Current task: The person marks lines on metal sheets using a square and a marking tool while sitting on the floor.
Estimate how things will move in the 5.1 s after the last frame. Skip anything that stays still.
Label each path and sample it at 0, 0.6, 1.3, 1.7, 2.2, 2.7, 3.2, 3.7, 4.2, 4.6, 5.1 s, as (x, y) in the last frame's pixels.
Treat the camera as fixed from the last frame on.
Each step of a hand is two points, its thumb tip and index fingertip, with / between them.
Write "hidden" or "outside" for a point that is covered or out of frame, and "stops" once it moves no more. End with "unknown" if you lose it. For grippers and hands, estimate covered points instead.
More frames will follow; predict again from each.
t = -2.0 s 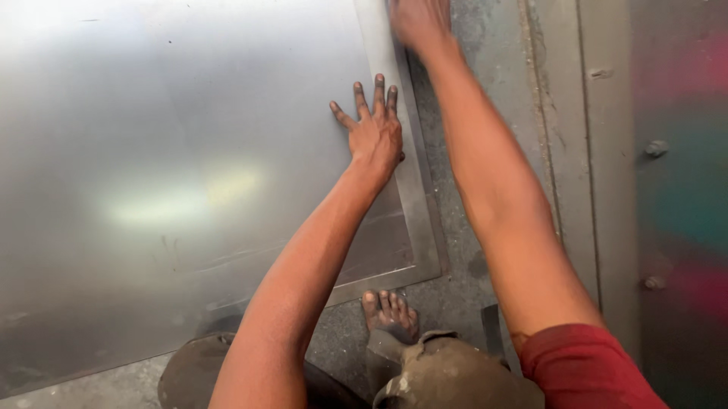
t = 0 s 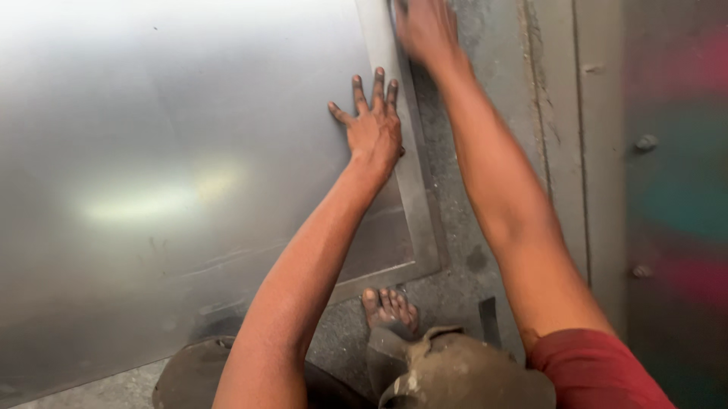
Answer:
steel L-shaped square: (397, 111) (337, 139) (207, 204) (200, 231) (263, 214) (276, 230) (284, 233) (275, 237) (275, 237) (277, 234) (271, 240)
small yellow marking tool: hidden (465, 279) (376, 309) (420, 254) (456, 155) (464, 240) (306, 281) (227, 284) (220, 286) stops
left hand: (397, 154)/(393, 85) (322, 192)/(321, 113) (344, 367)/(320, 345) (377, 280)/(375, 250) (163, 252)/(124, 244) (191, 281)/(156, 259) (197, 275)/(162, 255) (197, 276)/(164, 256) (198, 275)/(166, 256) (202, 272)/(168, 243) (199, 274)/(164, 256)
right hand: (395, 3)/outside (469, 295)/(470, 275) (381, 315)/(364, 287) (407, 259)/(407, 228) (438, 163)/(449, 145) (459, 242)/(464, 229) (307, 280)/(303, 272) (226, 290)/(223, 282) (222, 290)/(217, 283) (221, 290)/(216, 284) (261, 339)/(259, 327)

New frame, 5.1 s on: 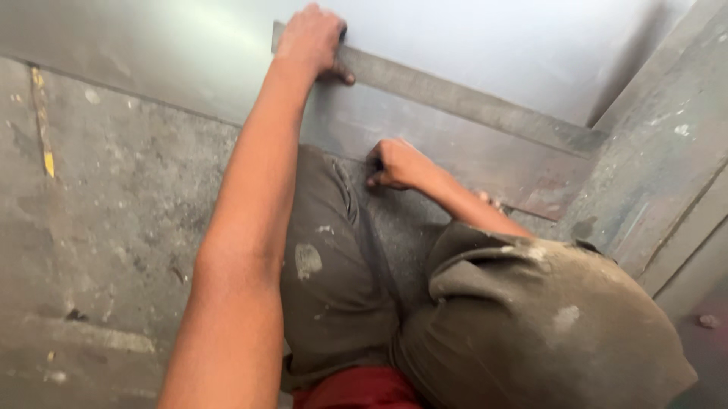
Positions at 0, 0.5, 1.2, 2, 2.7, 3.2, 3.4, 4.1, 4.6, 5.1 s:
steel L-shaped square: (438, 93) (440, 90) (442, 94) (445, 90) (444, 94) (447, 0) outside outside outside hidden
small yellow marking tool: (388, 96) (387, 95) (387, 109) (377, 89) (377, 98) (588, 52) outside outside outside outside
left hand: (350, 80)/(332, 39) (352, 82)/(334, 43) (353, 82)/(337, 41) (354, 81)/(339, 39) (353, 85)/(338, 40) outside outside outside outside unknown
right hand: (372, 175)/(374, 164) (388, 94)/(391, 93) (383, 112)/(388, 102) (381, 92)/(383, 95) (377, 103)/(378, 104) (588, 52)/(603, 41) outside outside outside outside

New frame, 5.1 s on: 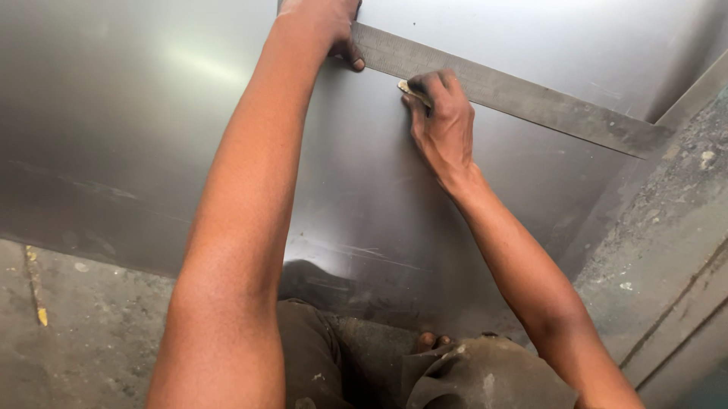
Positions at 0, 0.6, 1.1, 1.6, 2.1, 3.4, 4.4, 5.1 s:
steel L-shaped square: hidden hidden hidden hidden hidden (480, 85) (377, 113) (368, 75)
small yellow marking tool: (413, 92) (407, 88) (404, 83) (409, 88) (407, 86) (403, 87) (453, 188) (456, 170)
right hand: (407, 96)/(414, 84) (402, 91)/(407, 80) (409, 87)/(412, 82) (405, 93)/(410, 87) (406, 89)/(410, 84) (401, 95)/(405, 89) (448, 185)/(455, 178) (450, 183)/(456, 178)

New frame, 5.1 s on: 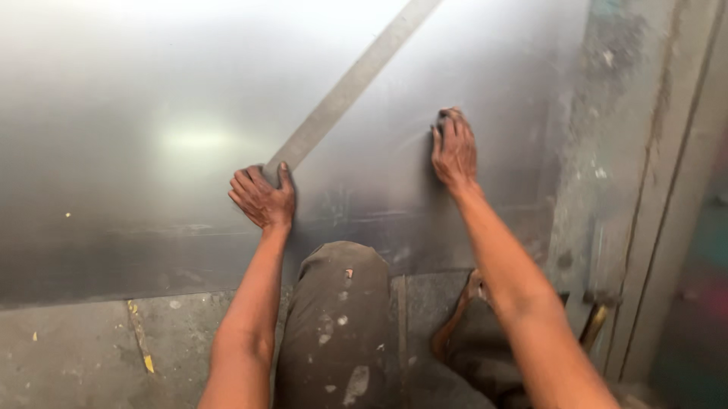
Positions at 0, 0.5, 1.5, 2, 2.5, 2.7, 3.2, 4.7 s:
steel L-shaped square: (355, 82) (363, 172) (362, 172) (360, 179) (364, 173) (364, 170) (365, 169) (366, 151)
small yellow marking tool: (439, 123) hidden hidden hidden hidden hidden hidden (391, 27)
left hand: (285, 164)/(261, 170) (359, 250)/(346, 245) unknown
right hand: (439, 132)/(441, 128) (361, 287)/(381, 269) (357, 281)/(384, 267) (356, 281)/(379, 275) (360, 282)/(379, 277) (358, 281)/(378, 276) (357, 281)/(377, 276) (393, 32)/(397, 16)

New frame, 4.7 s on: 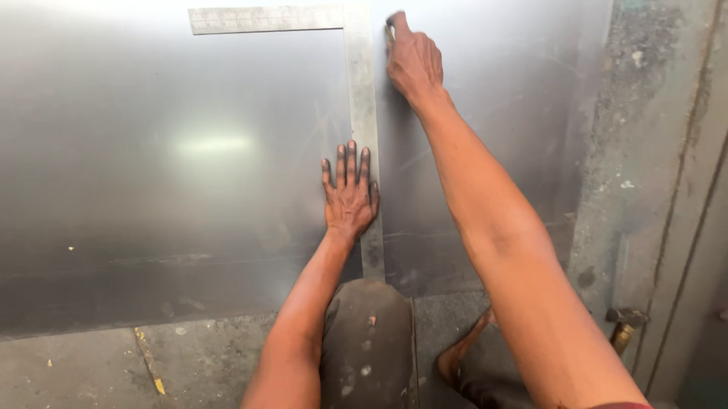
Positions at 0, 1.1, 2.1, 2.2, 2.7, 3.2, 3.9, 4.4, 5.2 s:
steel L-shaped square: (365, 136) (365, 136) (366, 191) (365, 192) (362, 189) (367, 197) (364, 183) stops
small yellow marking tool: (390, 32) (391, 284) hidden hidden hidden hidden (406, 116) (394, 186) (377, 287)
right hand: (392, 37)/(397, 19) (392, 300)/(392, 280) (357, 301)/(381, 287) (356, 303)/(380, 288) (357, 302)/(379, 289) (358, 300)/(379, 290) (408, 132)/(415, 108) (401, 102)/(407, 110) (359, 292)/(381, 278)

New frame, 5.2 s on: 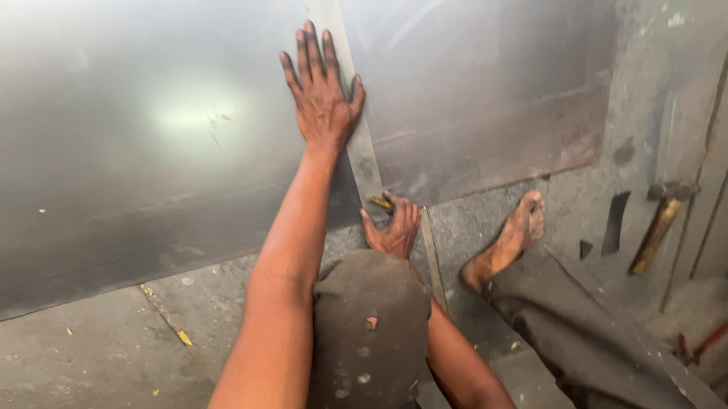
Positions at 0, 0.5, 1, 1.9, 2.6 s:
steel L-shaped square: (346, 85) (349, 83) (349, 83) (349, 83) (292, 73)
small yellow marking tool: (382, 203) (406, 168) (396, 152) (377, 124) outside
left hand: (357, 75)/(322, 31) (358, 78)/(325, 29) (354, 79)/(326, 31) (354, 73)/(330, 32) (319, 159)/(303, 114)
right hand: (362, 212)/(385, 192) (389, 178)/(406, 163) unknown

